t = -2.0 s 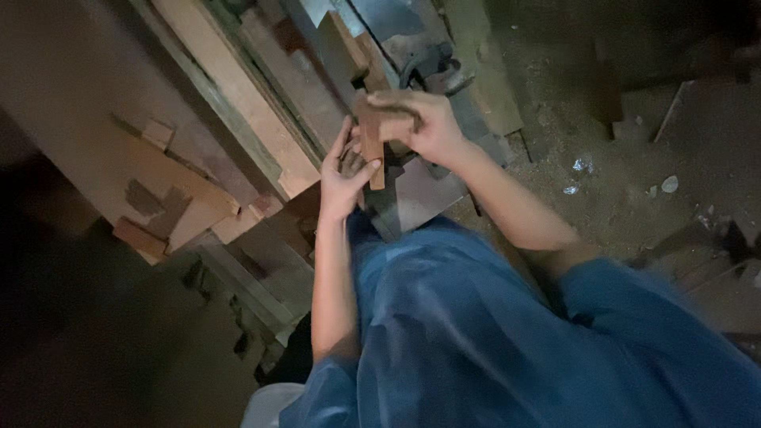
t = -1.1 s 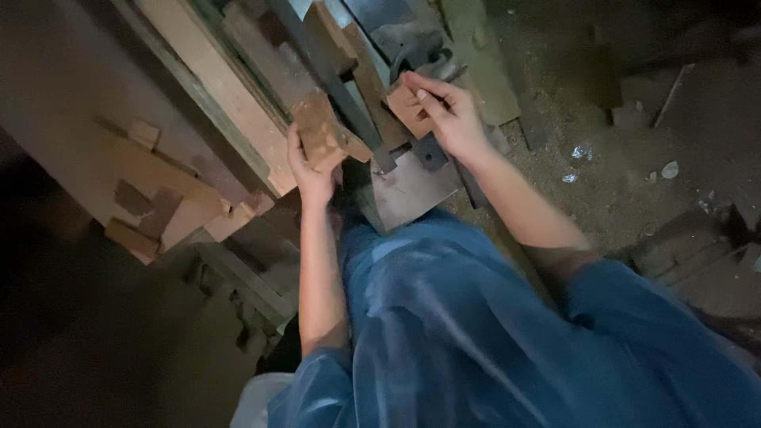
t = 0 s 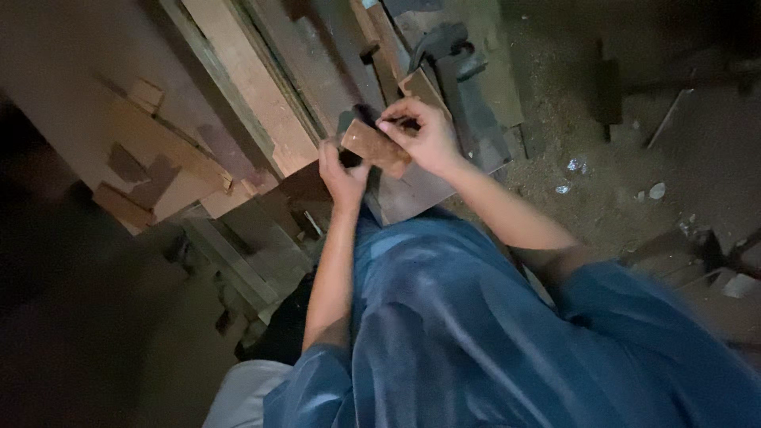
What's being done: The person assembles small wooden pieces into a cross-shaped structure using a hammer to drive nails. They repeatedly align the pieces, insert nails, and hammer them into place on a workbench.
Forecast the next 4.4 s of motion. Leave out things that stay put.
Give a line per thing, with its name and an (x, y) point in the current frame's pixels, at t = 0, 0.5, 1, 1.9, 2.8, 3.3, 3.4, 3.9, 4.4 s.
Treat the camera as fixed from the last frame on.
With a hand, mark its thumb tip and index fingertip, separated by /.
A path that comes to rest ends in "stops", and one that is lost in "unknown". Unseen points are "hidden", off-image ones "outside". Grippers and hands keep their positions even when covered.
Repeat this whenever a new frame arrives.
L-shaped wooden assembly: (376, 149) (353, 116) (352, 115) (352, 120) (353, 121) (353, 122) (353, 122) (353, 116) (350, 116)
small metal nail: (386, 121) hidden hidden (345, 130) (347, 131) (347, 131) (347, 131) hidden hidden
left hand: (367, 151)/(342, 137) (353, 134)/(313, 105) (354, 130)/(325, 108) (355, 132)/(345, 118) (354, 131)/(343, 118) (355, 131)/(344, 119) (356, 132)/(344, 118) (351, 129)/(347, 124) (354, 125)/(346, 128)
right hand: (382, 126)/(385, 119) (360, 94)/(368, 86) (355, 92)/(362, 84) (354, 128)/(355, 120) (354, 127)/(357, 119) (355, 128)/(358, 120) (356, 128)/(359, 119) (352, 131)/(352, 122) (349, 133)/(353, 121)

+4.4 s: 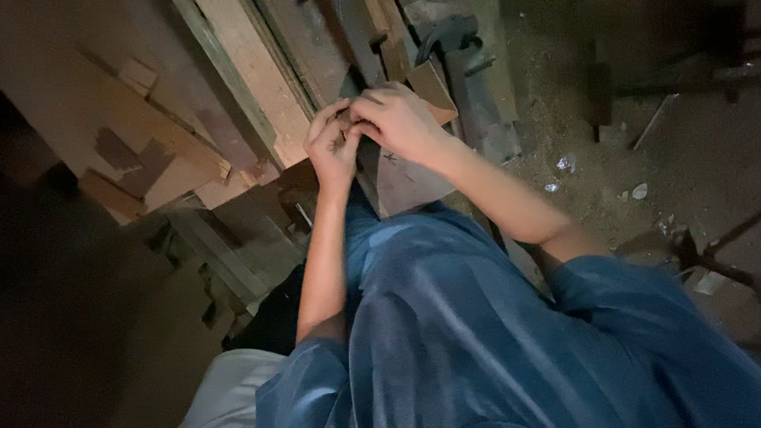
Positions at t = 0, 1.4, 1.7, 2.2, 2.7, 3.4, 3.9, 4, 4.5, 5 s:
L-shaped wooden assembly: (357, 112) (374, 113) (375, 112) (376, 113) (371, 113) (381, 112) (375, 108) (371, 116) (382, 102) (371, 105)
claw hammer: (451, 50) (451, 50) (451, 50) (451, 50) (451, 50) (451, 49) (444, 83) (417, 107) (396, 126) (379, 81)
left hand: (359, 121)/(350, 123) (372, 131)/(357, 114) (369, 131)/(357, 115) (369, 132)/(357, 118) (364, 130)/(358, 127) (362, 126)/(356, 128) (359, 120)/(352, 118) (359, 120)/(352, 121) (361, 121)/(354, 122) (368, 123)/(358, 124)
right hand: (356, 130)/(360, 118) (369, 132)/(369, 121) (368, 133)/(369, 124) (369, 134)/(371, 125) (366, 135)/(366, 125) (450, 85)/(464, 80) (433, 118)/(436, 120) (416, 137)/(430, 136) (401, 159)/(417, 145) (372, 128)/(382, 115)

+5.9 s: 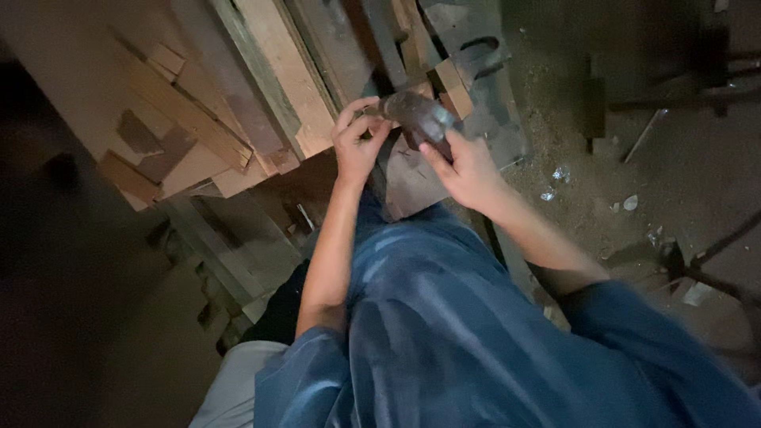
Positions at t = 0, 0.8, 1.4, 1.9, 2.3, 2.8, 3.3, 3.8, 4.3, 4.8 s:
L-shaped wooden assembly: (392, 113) (402, 105) (395, 111) (396, 111) (399, 110) (395, 110) (397, 108) (407, 108) stops
left hand: (384, 122)/(378, 124) (388, 123)/(380, 119) (391, 135)/(383, 120) (392, 134)/(373, 106) (393, 136)/(373, 105) (390, 136)/(381, 110) (388, 135)/(380, 116) (391, 137)/(382, 120) (391, 137)/(376, 107) (392, 138)/(375, 108)
right hand: (422, 148)/(432, 142) (421, 151)/(434, 152) (426, 144)/(437, 140) (436, 145)/(449, 147) (428, 153)/(441, 152) (428, 150)/(442, 152) (424, 151)/(437, 150) stops

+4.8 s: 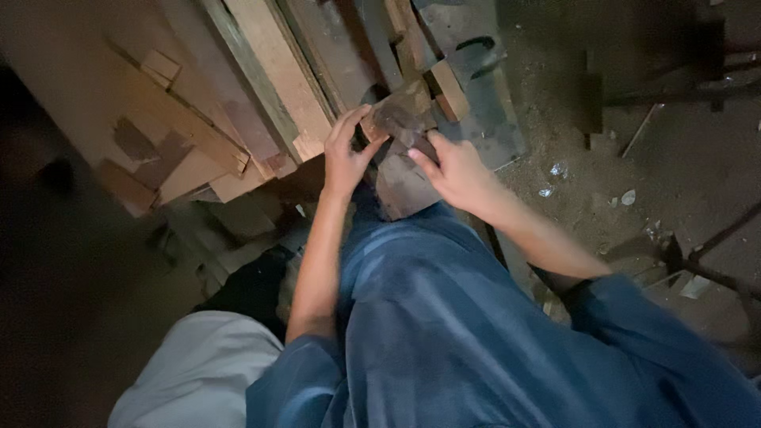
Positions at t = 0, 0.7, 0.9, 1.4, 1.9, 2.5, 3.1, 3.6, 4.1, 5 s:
L-shaped wooden assembly: (397, 109) (387, 119) (385, 121) (393, 116) (396, 113) (394, 121) (393, 120) (391, 125) (393, 124) (399, 116)
claw hammer: (404, 127) (421, 130) (423, 123) (413, 131) (406, 142) (429, 109) (417, 118) (420, 119) (416, 129) (409, 135)
right hand: (413, 152)/(425, 149) (431, 164)/(440, 157) (428, 154)/(435, 146) (416, 152)/(434, 147) (415, 154)/(435, 149) (433, 140)/(449, 136) (421, 144)/(442, 142) (425, 150)/(432, 138) (414, 158)/(434, 152) (415, 155)/(438, 154)

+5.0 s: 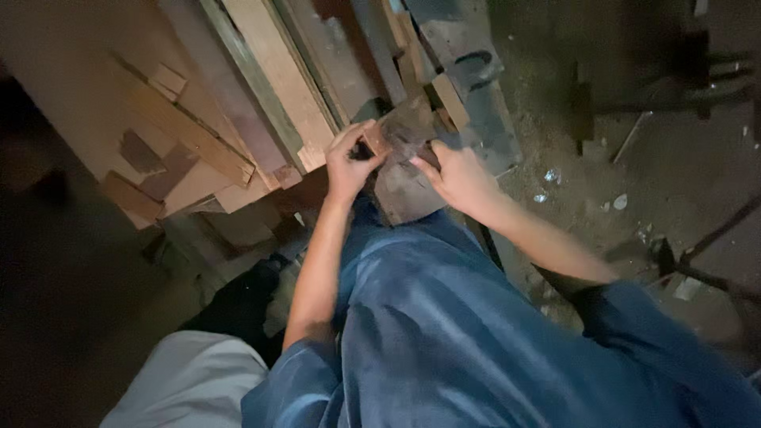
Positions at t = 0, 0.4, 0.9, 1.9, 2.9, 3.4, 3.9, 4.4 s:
L-shaped wooden assembly: (397, 124) (393, 125) (398, 116) (394, 126) (365, 122) (377, 138) (349, 143) (385, 108)
claw hammer: (408, 143) (406, 145) (405, 147) (435, 153) (461, 121) (458, 118) stops
small metal nail: hidden hidden hidden (383, 138) hidden hidden hidden (374, 122)
left hand: (386, 149)/(370, 120) (384, 151)/(369, 122) (383, 152)/(367, 120) (382, 151)/(367, 122) (348, 124)/(340, 104) (358, 125)/(357, 116) (326, 119)/(353, 124) (380, 138)/(353, 112)
right hand: (413, 163)/(435, 161) (416, 166)/(432, 159) (415, 172)/(426, 160) (427, 191)/(430, 181) (456, 144)/(466, 161) (450, 142)/(460, 153) (445, 145)/(456, 156) (444, 143)/(453, 150)

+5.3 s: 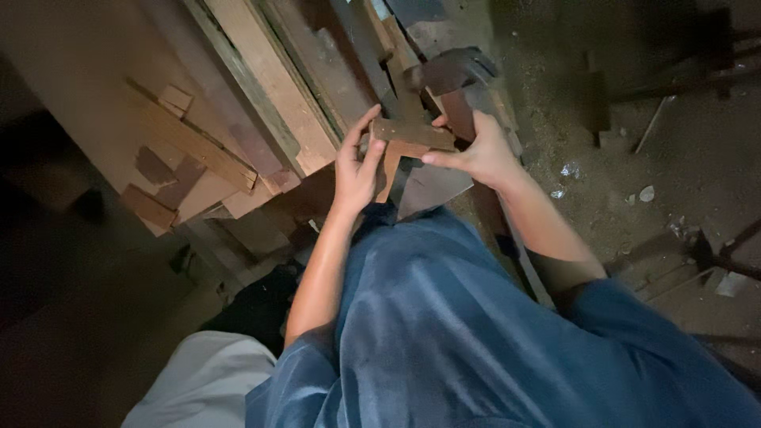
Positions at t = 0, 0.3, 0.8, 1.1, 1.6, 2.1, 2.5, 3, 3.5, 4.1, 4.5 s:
L-shaped wooden assembly: (402, 145) (400, 146) (399, 132) (401, 133) (330, 120) (353, 117) (354, 119) (334, 112) (334, 118) stops
claw hammer: (452, 83) (450, 82) (466, 73) (467, 74) (512, 86) (470, 104) (456, 83) (455, 74) stops
small wooden block: (436, 91) (436, 91) (436, 91) (436, 91) (436, 91) (436, 91) (436, 91) (436, 91) (423, 88) (422, 93) (414, 115)
left hand: (382, 138)/(375, 109) (377, 139)/(366, 110) (388, 146)/(386, 149) (387, 149)/(385, 146) (324, 133)/(330, 132) (345, 141)/(339, 133) (345, 146)/(335, 132) (331, 140)/(330, 138) (330, 139)/(331, 145) stops
right hand: (428, 159)/(441, 126) (421, 155)/(438, 128) (429, 144)/(447, 119) (429, 146)/(448, 119) (481, 120)/(500, 123) (457, 133)/(475, 127) (449, 116)/(468, 107) (426, 130)/(446, 112) (429, 126)/(441, 114) (428, 127)/(439, 117) (429, 140)/(430, 134)

